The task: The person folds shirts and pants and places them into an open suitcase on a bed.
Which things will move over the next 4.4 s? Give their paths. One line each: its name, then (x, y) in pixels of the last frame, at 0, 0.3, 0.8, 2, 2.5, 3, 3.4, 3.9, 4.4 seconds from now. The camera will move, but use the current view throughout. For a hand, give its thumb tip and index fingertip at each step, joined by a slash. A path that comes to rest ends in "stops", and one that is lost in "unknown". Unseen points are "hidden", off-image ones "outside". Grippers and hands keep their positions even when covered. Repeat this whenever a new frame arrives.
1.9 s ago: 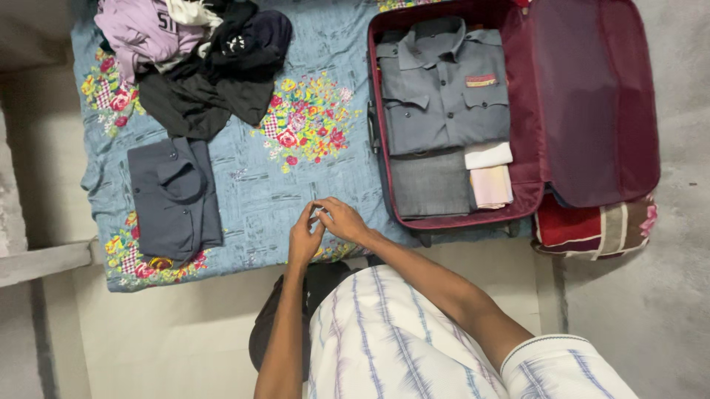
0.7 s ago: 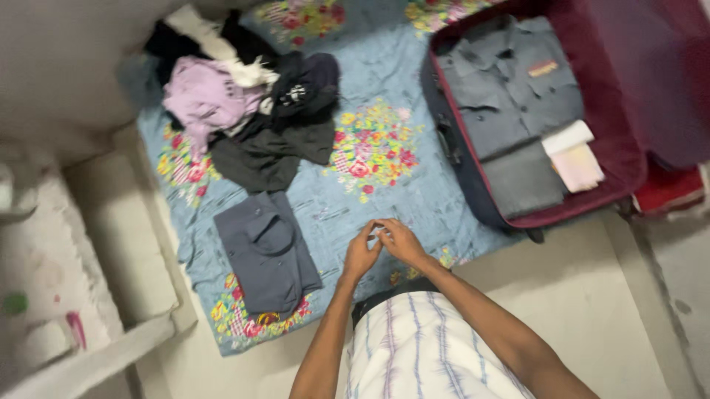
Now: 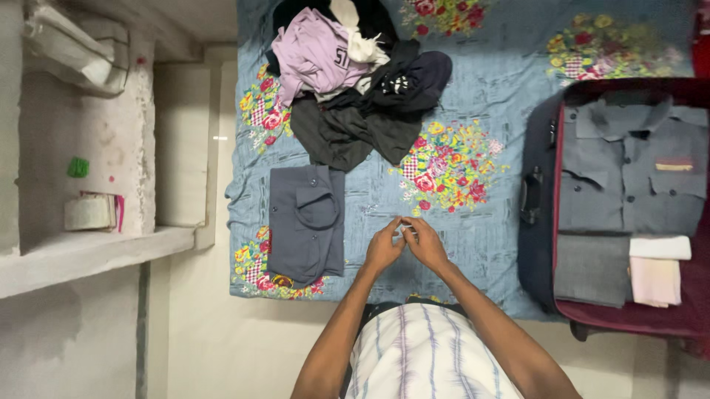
dark grey ribbed pants: (353, 133) (353, 133) (353, 133) (391, 186) (418, 212) (423, 228) (449, 261) (482, 301) (499, 296)
left hand: (404, 238)/(399, 216) (393, 220)/(387, 200) (339, 174)/(336, 173) (376, 232)/(380, 232) (423, 271)/(429, 272) (443, 291)/(449, 285) (418, 256)/(418, 250) (472, 271)/(473, 272) (462, 258)/(470, 259)
right hand: (404, 230)/(404, 219) (393, 210)/(393, 199) (384, 183)/(382, 173) (412, 228)/(418, 220) (420, 250)/(433, 238) (444, 265)/(442, 246) (478, 284)/(473, 261) (519, 336)/(512, 308) (563, 347)/(562, 311)

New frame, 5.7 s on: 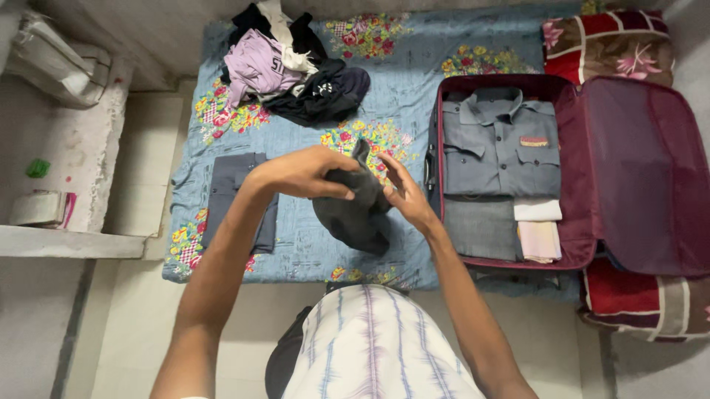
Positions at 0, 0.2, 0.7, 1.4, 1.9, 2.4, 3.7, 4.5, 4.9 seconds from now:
dark grey ribbed pants: (353, 208) (351, 217) (349, 221) (363, 144) (402, 191) (391, 220) (399, 244) (388, 126) (361, 111)
left hand: (348, 199)/(355, 179) (344, 209)/(360, 186) (318, 228)/(338, 207) (278, 102)/(269, 89) (172, 139)/(134, 108) (402, 81)/(400, 48) (400, 146)/(403, 118) (373, 40)/(375, 2) (345, 18)/outside
right hand: (385, 188)/(384, 157) (377, 182)/(359, 160) (369, 194)/(362, 177) (473, 84)/(501, 52) outside (491, 59)/outside (456, 150)/(435, 104) (460, 43)/outside (404, 120)/(414, 66)

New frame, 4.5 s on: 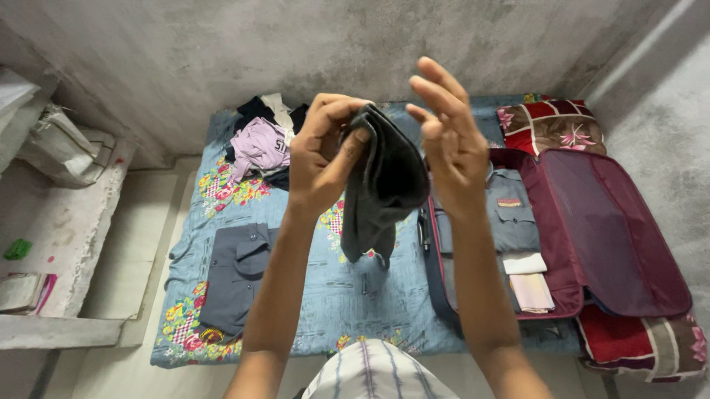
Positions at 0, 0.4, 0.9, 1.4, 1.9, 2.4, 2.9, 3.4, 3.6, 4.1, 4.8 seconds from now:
dark grey ribbed pants: (379, 188) (356, 179) (364, 162) (387, 140) (388, 131) (396, 113) (423, 151) (364, 294) (360, 325) (368, 372) (372, 360)
left hand: (366, 130)/(367, 107) (345, 117)/(343, 96) (325, 94)/(319, 74) (340, 78)/(332, 52) (361, 46)/(357, 25) (372, 28)/(369, 16) (379, 157)/(373, 134) (362, 355)/(363, 339) outside/(351, 383) outside outside
right hand: (428, 131)/(419, 85) (388, 186)/(393, 148) (413, 100)/(425, 58) (449, 79)/(460, 30) (458, 60)/(470, 20) (457, 43)/(466, 17) (457, 156)/(474, 119) (431, 360)/(432, 329) outside/(416, 374) outside/(434, 396) (460, 393)/(444, 392)

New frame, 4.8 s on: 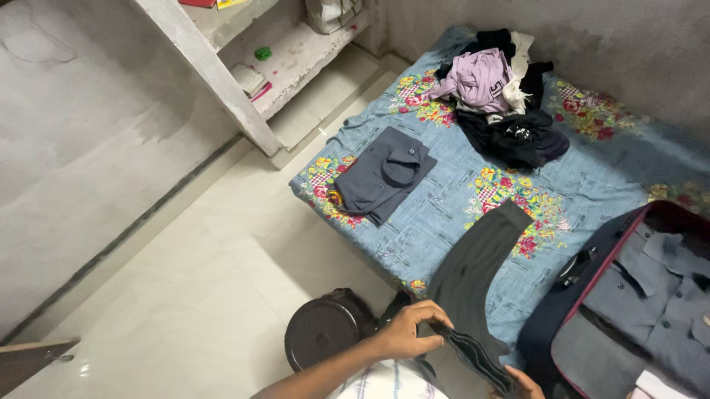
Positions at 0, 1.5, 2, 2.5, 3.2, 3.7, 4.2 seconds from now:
dark grey ribbed pants: (466, 283) (476, 231) (470, 236) (447, 251) (463, 231) (490, 217) (510, 269)
left hand: (440, 342)/(448, 328) (468, 228)/(469, 220) (475, 211)/(473, 205) (461, 215)/(454, 209) (473, 212)/(474, 200) (481, 236)/(498, 219) (522, 301)/(534, 278)
right hand: (510, 372)/(493, 358) (497, 260)/(509, 252) (500, 234)/(509, 229) (476, 234)/(485, 233) (483, 225)/(484, 221) (505, 259)/(511, 240) (534, 330)/(563, 301)

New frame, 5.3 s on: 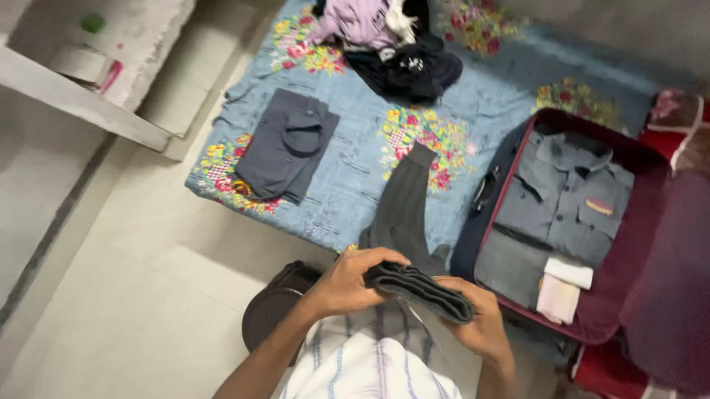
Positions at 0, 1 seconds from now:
dark grey ribbed pants: (402, 238) (409, 185)
left hand: (398, 294)/(405, 263) (397, 229)/(398, 213)
right hand: (436, 313)/(437, 286) (415, 248)/(419, 229)

